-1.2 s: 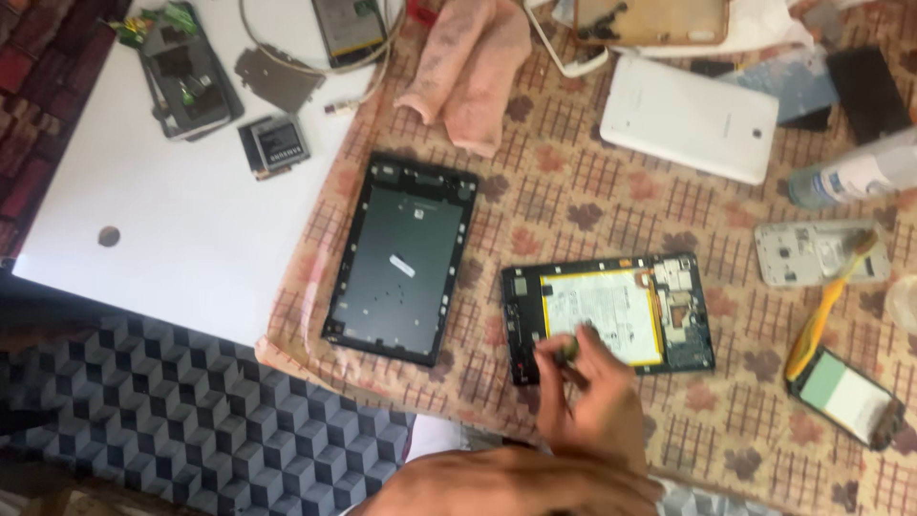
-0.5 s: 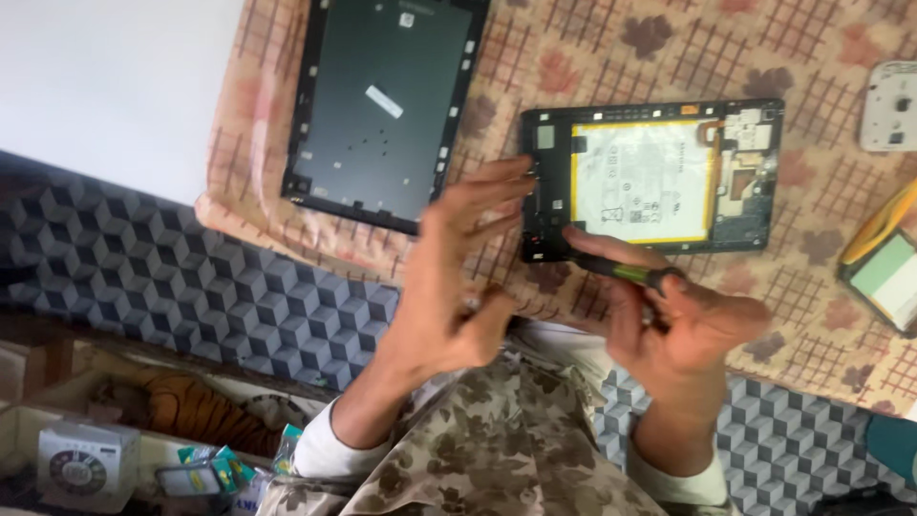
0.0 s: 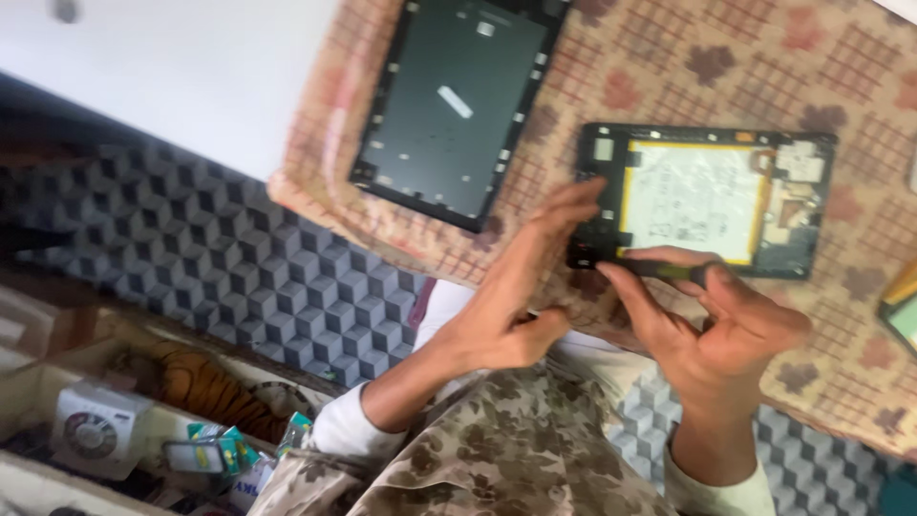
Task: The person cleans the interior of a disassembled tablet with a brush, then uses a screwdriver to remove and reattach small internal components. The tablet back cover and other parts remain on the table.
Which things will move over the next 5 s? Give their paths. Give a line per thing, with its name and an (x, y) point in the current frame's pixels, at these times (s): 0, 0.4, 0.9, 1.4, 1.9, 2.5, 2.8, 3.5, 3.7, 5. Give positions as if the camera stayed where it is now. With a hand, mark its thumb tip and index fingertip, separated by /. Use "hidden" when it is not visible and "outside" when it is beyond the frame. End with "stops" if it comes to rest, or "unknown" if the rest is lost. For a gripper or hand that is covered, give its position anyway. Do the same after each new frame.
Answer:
black and green screwdriver: (656, 268) (735, 265) (539, 200) (531, 184) (612, 228) (690, 281) (681, 277) (679, 277) stops
left hand: (543, 319)/(594, 214) (429, 159)/(428, 134) (390, 129)/(377, 121) (385, 145)/(370, 119) (379, 151)/(365, 119) (541, 230)/(531, 171) (581, 201)/(565, 139) (555, 224)/(570, 161) (550, 228)/(565, 162) (575, 207)/(556, 137)
right hand: (629, 268)/(662, 246) (685, 254)/(822, 273) (536, 206)/(594, 223) (531, 190)/(589, 205) (633, 222)/(691, 245) (707, 281)/(768, 314) (694, 278)/(756, 313) stops

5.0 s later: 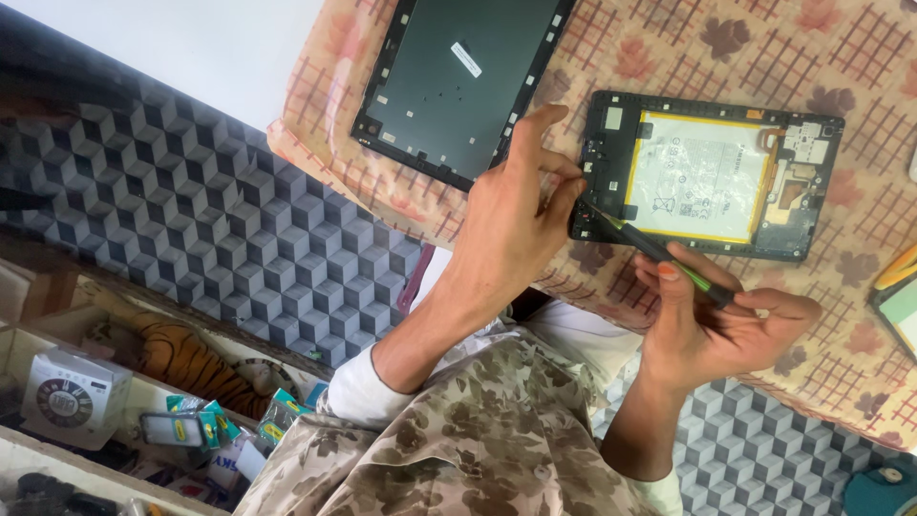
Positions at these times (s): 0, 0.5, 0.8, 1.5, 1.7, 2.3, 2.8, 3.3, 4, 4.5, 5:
black and green screwdriver: (665, 258) (671, 255) (669, 226) (626, 178) (634, 185) (640, 174) (640, 166) (632, 188) (629, 162) (622, 186) (635, 189)
left hand: (572, 182)/(557, 107) (578, 181)/(553, 103) (565, 193)/(554, 120) (592, 225)/(556, 120) (594, 224)/(552, 119) (593, 219)/(533, 111) (596, 222)/(534, 111) (597, 220)/(536, 113) (594, 219)/(533, 114) (598, 222)/(539, 113) (597, 227)/(538, 115)
right hand: (683, 261)/(743, 295) (690, 245)/(750, 278) (676, 200)/(742, 211) (599, 195)/(644, 163) (605, 191)/(676, 150) (605, 206)/(691, 163) (614, 202)/(697, 145) (607, 197)/(702, 129) (597, 197)/(680, 143) (601, 202)/(620, 174) (620, 215)/(629, 165)

